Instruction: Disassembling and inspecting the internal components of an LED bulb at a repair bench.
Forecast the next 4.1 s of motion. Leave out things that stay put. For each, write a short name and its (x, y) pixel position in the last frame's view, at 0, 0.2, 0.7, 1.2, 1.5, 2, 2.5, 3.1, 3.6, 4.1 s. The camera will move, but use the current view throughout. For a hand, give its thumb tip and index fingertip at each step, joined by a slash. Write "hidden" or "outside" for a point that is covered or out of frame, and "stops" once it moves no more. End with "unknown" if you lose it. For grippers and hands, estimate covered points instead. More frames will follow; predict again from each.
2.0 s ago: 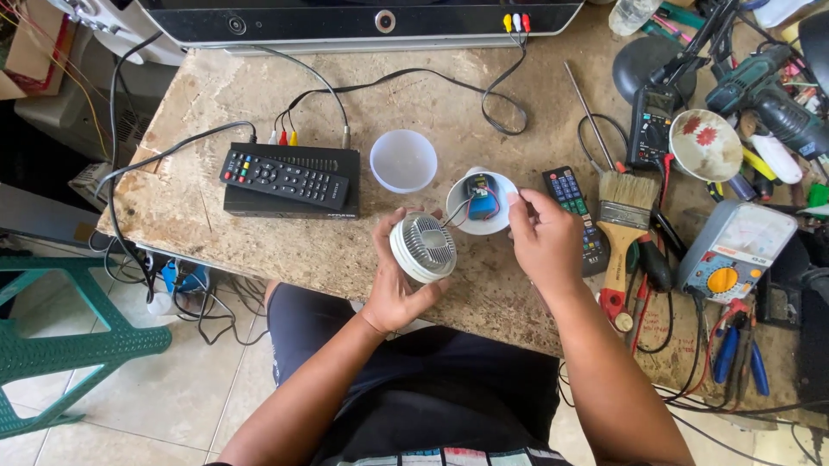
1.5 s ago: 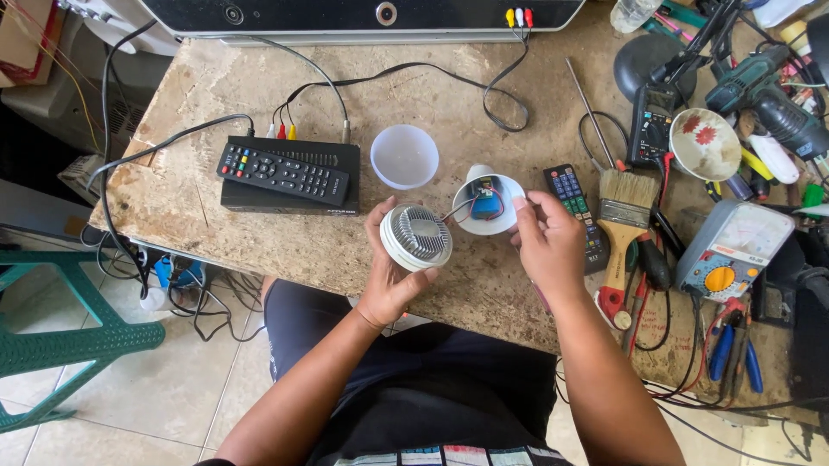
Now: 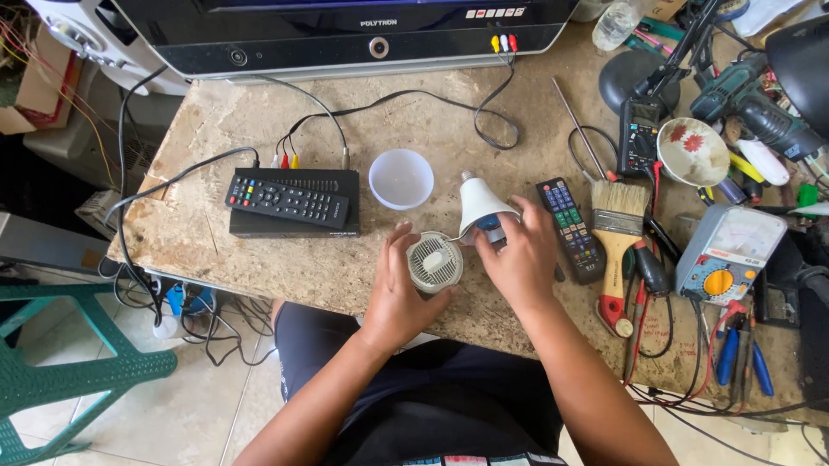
left hand: (451, 292)/(421, 238) (459, 272)/(455, 228) (488, 219)/(502, 202) (489, 217)/(503, 199) (489, 217)/(503, 200) (490, 216)/(502, 200) (490, 216)/(503, 199) (491, 214)/(502, 197) (487, 221)/(490, 199) (506, 261)/(494, 256)
right hand: (482, 229)/(498, 219) (477, 227)/(497, 222) (480, 226)/(495, 220) (501, 223)/(500, 218) (502, 221)/(501, 220) (501, 221)/(502, 221) (502, 235)/(507, 233) (506, 236)/(503, 232) (505, 253)/(505, 252) (510, 262)/(510, 259)

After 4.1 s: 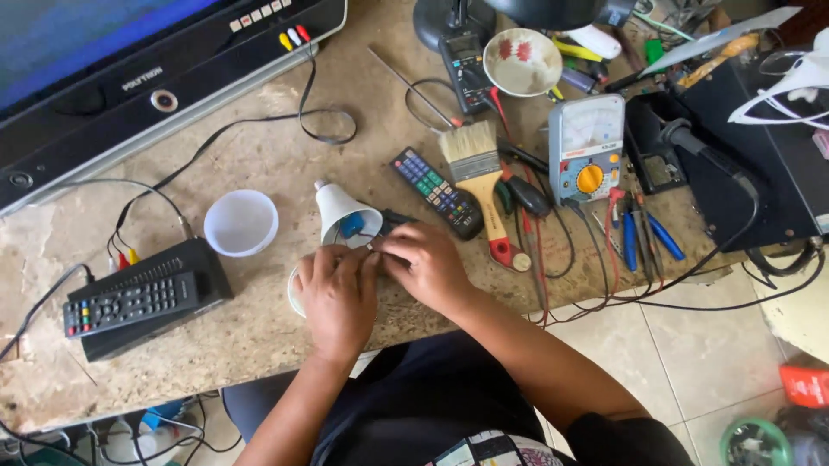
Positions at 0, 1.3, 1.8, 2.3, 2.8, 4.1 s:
black digital multimeter: (468, 73) (468, 73) (468, 73) (456, 69) (462, 64) (509, 119)
wooden paintbrush: (479, 179) (442, 126) (414, 125) stops
black remote with blue and green buttons: (438, 192) (438, 192) (429, 200) (421, 195) (423, 175) (425, 160)
left hand: (374, 257)/(363, 257) (398, 296)/(383, 280) (402, 302)/(392, 288) (479, 248)/(463, 200) (478, 234)/(472, 181) (449, 140)/(425, 127)
right hand: (382, 255)/(378, 253) (464, 157)/(461, 112) (396, 180)/(414, 129) (445, 109)/(469, 77) (457, 99)/(474, 75) (535, 176)/(535, 126)

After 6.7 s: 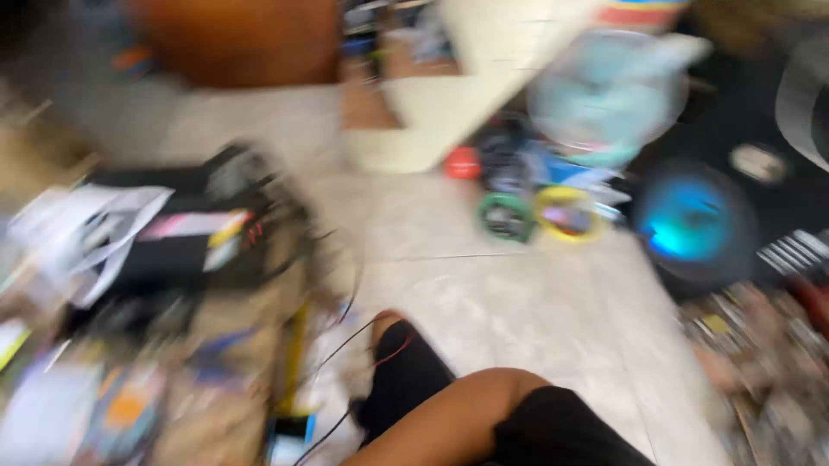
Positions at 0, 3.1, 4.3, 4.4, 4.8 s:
smartphone: hidden outside (727, 132) (728, 134) (705, 154)
white charging cable: hidden (824, 75) outside outside outside
left hand: (128, 450)/(187, 403) (500, 251)/(494, 245) (664, 78)/(733, 71) (668, 78)/(735, 73) (669, 76)/(740, 94)
right hand: outside/(78, 451) outside (748, 181)/(752, 177) (747, 184)/(753, 178) (765, 174)/(716, 179)

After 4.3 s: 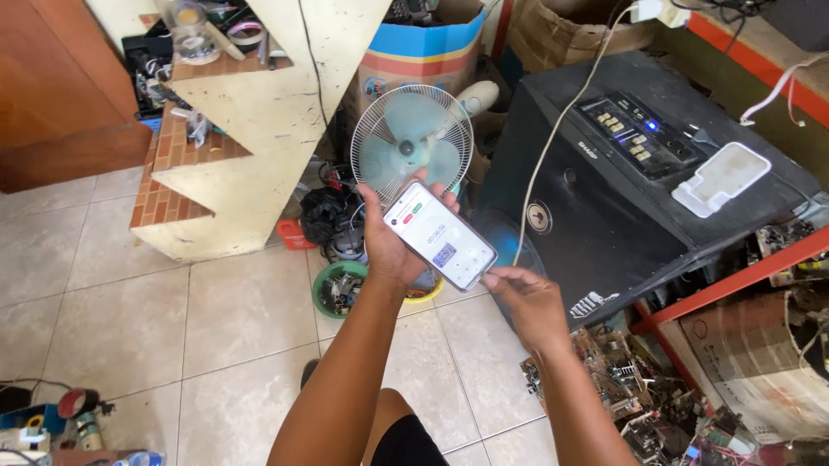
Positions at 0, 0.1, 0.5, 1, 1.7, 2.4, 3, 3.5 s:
smartphone: (439, 234) (441, 236) (399, 281) (265, 425) outside outside outside outside
left hand: (357, 187)/(425, 170) (360, 187)/(428, 171) (335, 200)/(414, 209) (167, 349)/(278, 340) outside outside outside outside
right hand: (484, 277)/(491, 268) (484, 280)/(492, 269) (487, 275)/(458, 277) (288, 397)/(293, 377) outside outside outside outside

